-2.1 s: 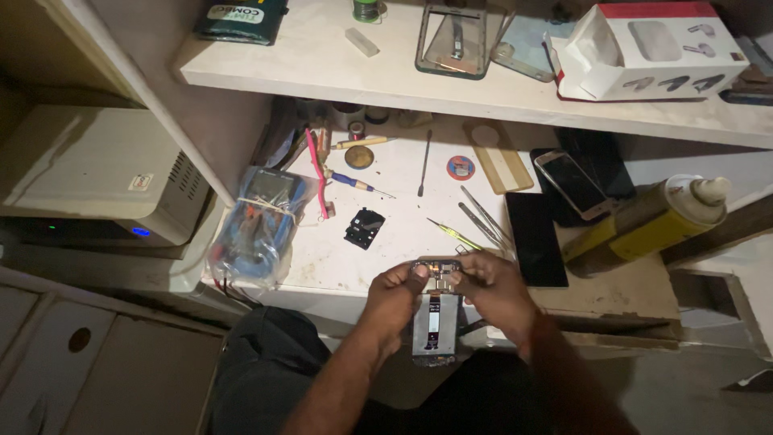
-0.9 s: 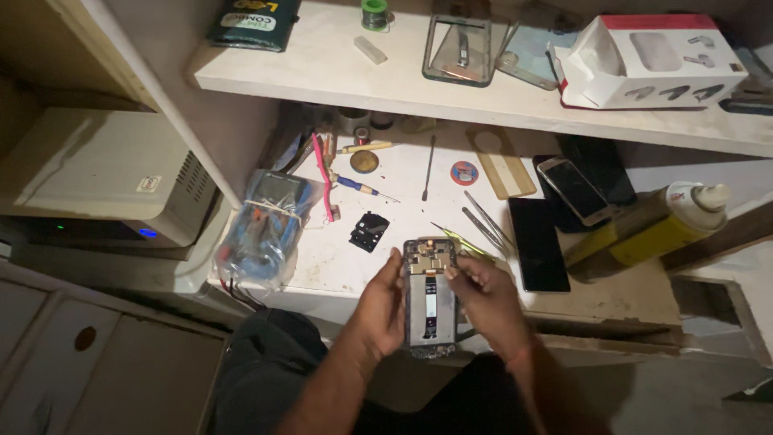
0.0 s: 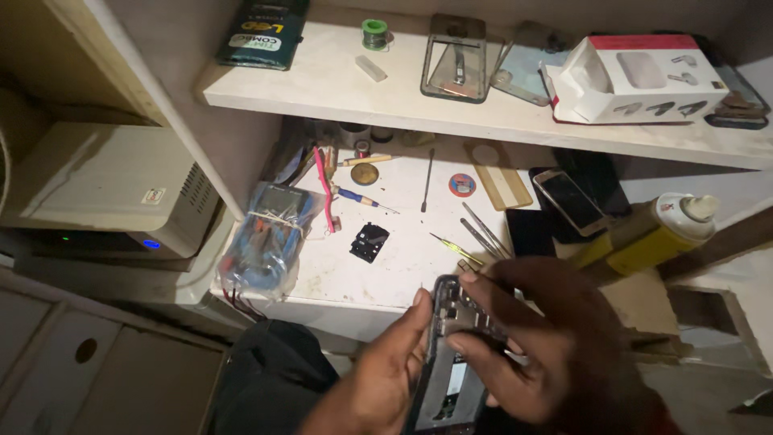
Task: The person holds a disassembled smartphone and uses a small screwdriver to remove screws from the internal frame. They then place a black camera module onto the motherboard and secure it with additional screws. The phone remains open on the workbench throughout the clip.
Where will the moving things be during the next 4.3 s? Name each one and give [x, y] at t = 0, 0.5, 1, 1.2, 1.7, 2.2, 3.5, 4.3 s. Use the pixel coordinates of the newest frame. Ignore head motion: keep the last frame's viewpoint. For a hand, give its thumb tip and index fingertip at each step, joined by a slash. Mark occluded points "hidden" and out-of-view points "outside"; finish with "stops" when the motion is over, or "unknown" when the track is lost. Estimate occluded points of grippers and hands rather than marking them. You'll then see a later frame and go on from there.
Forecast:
disassembled smartphone: [455, 362] [466, 370] [470, 365] [468, 363] [463, 359] [465, 367] [471, 375] [473, 377]
left hand: [416, 299]/[464, 297] [421, 297]/[455, 276] [415, 292]/[490, 297] [404, 295]/[484, 291] [401, 289]/[471, 282] [408, 295]/[479, 292] [407, 301]/[480, 293] [419, 306]/[504, 300]
right hand: [460, 350]/[468, 280] [466, 362]/[488, 295] [490, 354]/[524, 282] [514, 349]/[531, 287] [497, 356]/[513, 292] [475, 364]/[500, 301] [475, 370]/[486, 296] [489, 371]/[495, 301]

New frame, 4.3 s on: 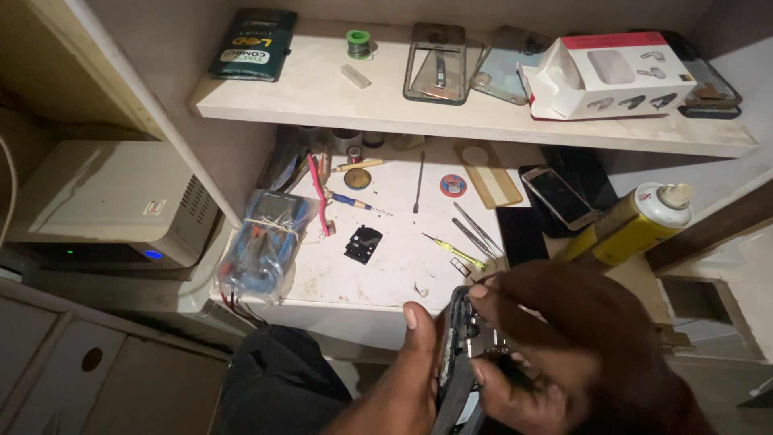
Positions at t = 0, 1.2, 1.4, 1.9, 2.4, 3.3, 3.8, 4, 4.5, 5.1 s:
disassembled smartphone: [464, 369] [456, 363] [460, 364] [469, 360] [463, 361] [477, 364] [480, 376] [479, 380] [472, 379] [467, 383]
left hand: [410, 302]/[495, 294] [395, 300]/[469, 274] [407, 308]/[450, 284] [470, 336]/[492, 296] [462, 328]/[480, 319] [486, 396]/[492, 311] [475, 416]/[493, 300] [444, 350]/[461, 311] [433, 319]/[468, 350] [443, 335]/[457, 326]
right hand: [479, 362]/[482, 293] [465, 351]/[470, 308] [473, 348]/[466, 301] [488, 316]/[487, 303] [472, 322]/[464, 288] [465, 358]/[473, 320] [480, 369]/[456, 359] [467, 387]/[457, 364] [523, 370]/[510, 334] [515, 349]/[514, 343]

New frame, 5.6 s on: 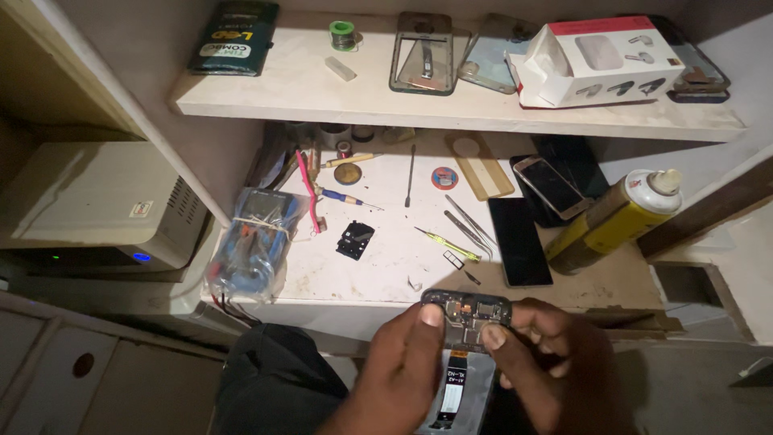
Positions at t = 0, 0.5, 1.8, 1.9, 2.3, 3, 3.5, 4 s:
disassembled smartphone: [460, 365] [459, 360] [397, 346] [394, 349] [390, 349] [387, 349] [414, 350] [428, 357]
black camera module cover: [354, 239] [354, 239] [354, 239] [354, 239] [354, 239] [357, 238] [409, 259] [419, 289]
left hand: [431, 310]/[460, 332] [449, 332]/[470, 315] [386, 306]/[397, 304] [381, 311]/[394, 309] [379, 316]/[390, 310] [373, 311]/[383, 306] [410, 337]/[411, 303] [424, 348]/[425, 311]
right hand: [497, 333]/[503, 330] [489, 323]/[488, 319] [431, 279]/[426, 264] [414, 269]/[406, 250] [394, 251]/[360, 233] [391, 254]/[373, 228] [439, 292]/[430, 251] [438, 320]/[431, 276]

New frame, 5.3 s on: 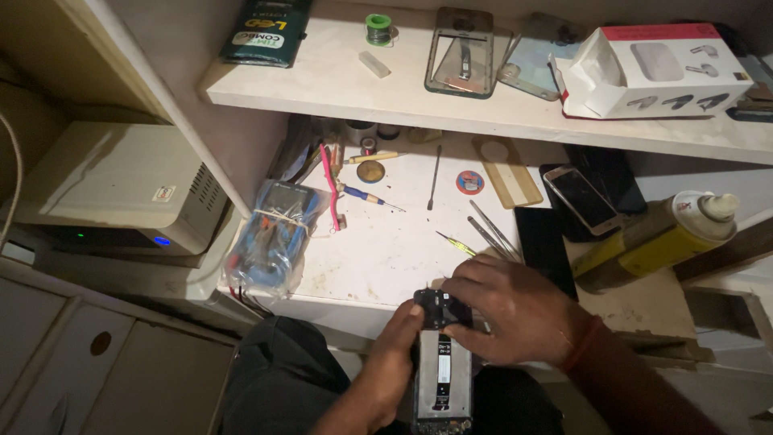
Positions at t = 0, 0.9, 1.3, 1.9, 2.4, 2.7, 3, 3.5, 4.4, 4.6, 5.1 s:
left hand: [414, 311]/[439, 304] [454, 339]/[451, 321] [450, 337]/[454, 324] [445, 334]/[449, 321] [446, 334]/[446, 320] [454, 343]/[451, 325] [455, 347]/[450, 324] [451, 342]/[453, 328] [454, 341]/[454, 325] [457, 354]/[454, 327] [448, 355]/[452, 330]

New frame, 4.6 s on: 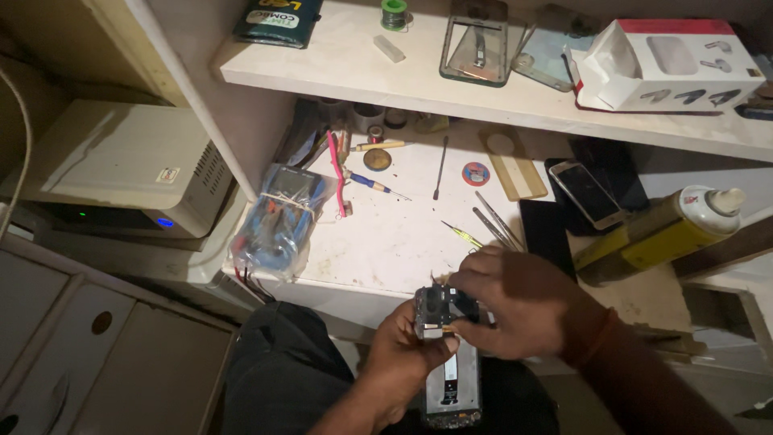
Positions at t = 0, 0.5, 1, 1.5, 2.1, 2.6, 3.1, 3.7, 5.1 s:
disassembled smartphone: [451, 359] [453, 359] [453, 359] [453, 360] [451, 361] [450, 361] [443, 346] [430, 290] [434, 294]
black camera module cover: [451, 306] [450, 308] [451, 308] [451, 309] [449, 309] [449, 308] [441, 297] [437, 250] [441, 255]
left hand: [456, 343]/[454, 317] [448, 344]/[453, 320] [449, 334]/[453, 320] [444, 321]/[455, 318] [438, 316]/[455, 315] [435, 309]/[451, 312] [428, 300]/[444, 299] [421, 248]/[438, 250] [424, 244]/[436, 258]
right hand: [461, 331]/[449, 282] [462, 335]/[445, 284] [462, 334]/[451, 287] [461, 334]/[452, 296] [463, 334]/[450, 289] [469, 338]/[458, 286] [459, 319]/[448, 270] [459, 247]/[452, 250] [455, 251]/[453, 253]

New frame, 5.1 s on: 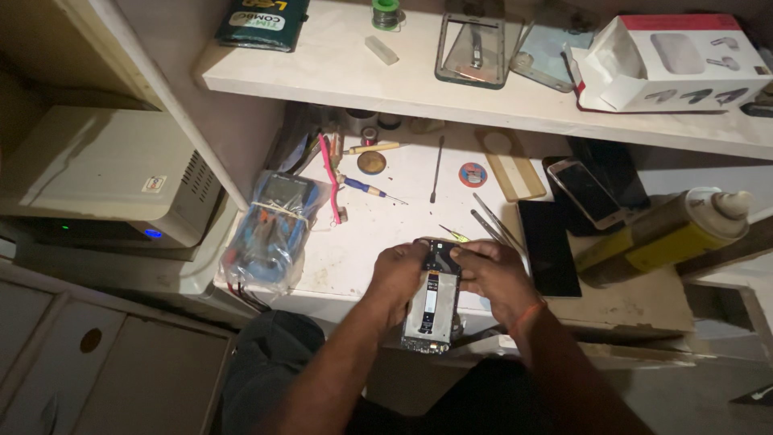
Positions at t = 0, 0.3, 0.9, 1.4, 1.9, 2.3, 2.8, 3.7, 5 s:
left hand: [421, 245]/[433, 258] [425, 244]/[437, 244] [425, 237]/[430, 250] [426, 238]/[432, 243] [422, 246]/[431, 247] [419, 239]/[436, 240] [420, 239]/[430, 245] [426, 236]/[435, 250] [430, 251]/[429, 254]
right hand: [452, 252]/[451, 254] [451, 253]/[448, 256] [450, 253]/[449, 258] [449, 264]/[454, 253] [448, 266]/[450, 258] [466, 258]/[456, 253] [453, 268]/[449, 258] [456, 268]/[457, 256] [452, 260]/[450, 264]

